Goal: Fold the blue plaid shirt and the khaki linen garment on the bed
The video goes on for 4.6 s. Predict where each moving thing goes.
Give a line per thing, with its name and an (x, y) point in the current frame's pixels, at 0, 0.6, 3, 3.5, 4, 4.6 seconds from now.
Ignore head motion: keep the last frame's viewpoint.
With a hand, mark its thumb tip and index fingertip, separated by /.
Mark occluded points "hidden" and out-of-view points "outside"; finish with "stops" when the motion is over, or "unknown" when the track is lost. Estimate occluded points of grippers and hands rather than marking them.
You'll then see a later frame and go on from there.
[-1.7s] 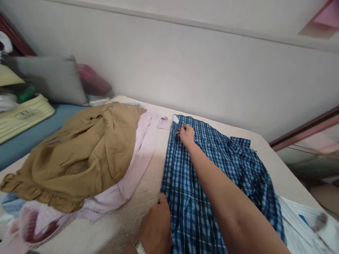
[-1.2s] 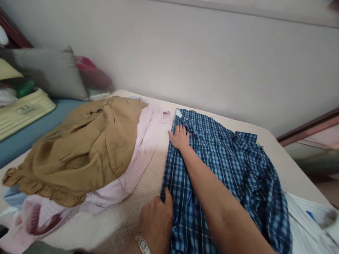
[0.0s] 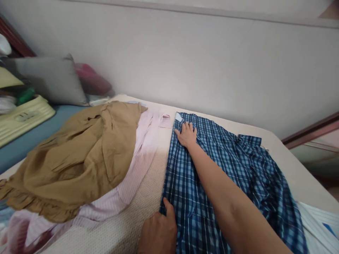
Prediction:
blue plaid shirt: (220, 178) (221, 207) (215, 188) (211, 182) (205, 188) (208, 189)
left hand: (159, 222)/(166, 201) (164, 220)/(165, 204) (221, 143)/(214, 136) unknown
right hand: (179, 128)/(184, 124) (267, 221)/(265, 215) outside/(248, 237) (239, 243)/(239, 238) outside/(246, 242) outside/(240, 247)

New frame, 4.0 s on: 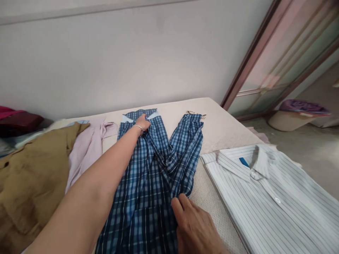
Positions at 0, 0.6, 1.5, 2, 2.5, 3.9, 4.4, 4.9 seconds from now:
blue plaid shirt: (147, 180) (145, 181) (146, 167) (145, 203) hidden (142, 185) (142, 181) (140, 180)
left hand: (151, 126)/(147, 116) (146, 127)/(145, 123) (204, 132)/(201, 128) (132, 116)/(138, 113) unknown
right hand: (186, 227)/(174, 213) (181, 230)/(168, 221) (179, 220)/(172, 215) (185, 235)/(176, 216) (196, 200)/(201, 199) (155, 127)/(160, 128) (157, 119)/(163, 121) (145, 127)/(151, 122)

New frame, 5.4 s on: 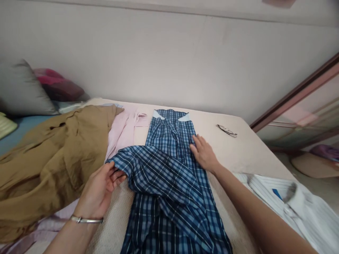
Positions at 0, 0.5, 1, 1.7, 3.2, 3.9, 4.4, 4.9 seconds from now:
blue plaid shirt: (171, 178) (173, 189) (175, 194) (175, 192) (178, 181) (178, 172) stops
left hand: (115, 163)/(118, 162) (116, 163)/(119, 161) (113, 162)/(115, 161) (115, 163)/(117, 162) (182, 124)/(181, 125) (189, 129)/(186, 126) (188, 124)/(185, 121) (193, 135)/(188, 128)
right hand: (190, 145)/(191, 136) (206, 185)/(204, 171) (220, 232)/(220, 224) outside/(230, 250) (204, 212)/(202, 218) (200, 219)/(195, 213) (202, 224)/(198, 219) (209, 228)/(208, 234)

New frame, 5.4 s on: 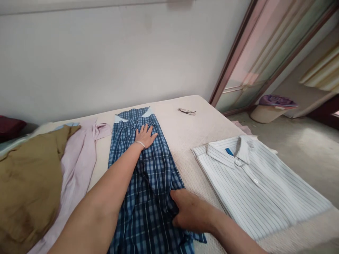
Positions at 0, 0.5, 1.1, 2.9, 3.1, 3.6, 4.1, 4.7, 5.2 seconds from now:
blue plaid shirt: (146, 176) (143, 184) (140, 183) (139, 165) (139, 162) (147, 159) (143, 161) (145, 170) (145, 170)
left hand: (156, 132)/(152, 126) (152, 226)/(158, 201) (173, 241)/(176, 211) (118, 136)/(119, 135) (116, 124)/(115, 124) (115, 126)/(116, 124) (112, 124)/(114, 123) (115, 139)/(110, 138) (124, 141)/(129, 136)
right hand: (178, 221)/(175, 210) (185, 211)/(186, 212) (196, 230)/(188, 220) (136, 134)/(138, 130) (137, 131)/(139, 127) (142, 111)/(143, 113) (143, 113)/(142, 115) (152, 130)/(154, 129) (154, 132)/(154, 129)

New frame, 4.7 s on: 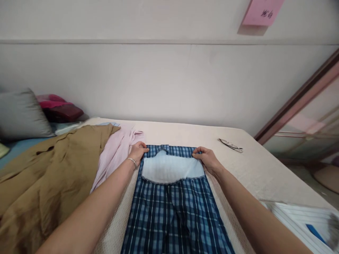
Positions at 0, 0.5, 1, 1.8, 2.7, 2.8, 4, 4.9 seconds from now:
blue plaid shirt: (174, 201) (174, 201) (173, 202) (173, 200) (172, 200) (172, 201) (171, 204) outside
left hand: (149, 150)/(145, 147) (160, 156)/(166, 152) (146, 149)/(143, 146) (146, 147)/(145, 143) (159, 157)/(165, 155) (160, 157)/(164, 151) (169, 159)/(171, 150) outside
right hand: (191, 155)/(193, 154) (191, 157)/(191, 153) (194, 153)/(194, 152) (195, 149)/(196, 146) (176, 155)/(176, 154) (167, 159)/(168, 149) (175, 161)/(176, 150) outside

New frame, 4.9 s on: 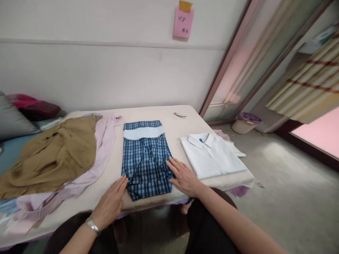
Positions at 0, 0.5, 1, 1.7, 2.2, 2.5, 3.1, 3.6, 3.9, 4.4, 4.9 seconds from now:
blue plaid shirt: (147, 159) (146, 160) (146, 159) (146, 159) (146, 159) (146, 184) (146, 159) stops
left hand: (119, 196)/(130, 179) (127, 185)/(129, 181) (125, 185)/(127, 184) (124, 193)/(132, 181) (124, 186)/(129, 186) (110, 221)/(123, 217) (129, 149)/(126, 151) (126, 148)/(124, 150) (124, 147)/(123, 145) (135, 151)/(133, 146) (134, 151)/(130, 145)
right hand: (169, 180)/(166, 164) (169, 174)/(173, 171) (169, 174)/(169, 176) (168, 185)/(163, 170) (170, 177)/(165, 177) (179, 199)/(174, 204) (159, 148)/(160, 146) (163, 145)/(162, 142) (163, 145)/(163, 142) (166, 139)/(166, 138) (154, 148)/(160, 139)

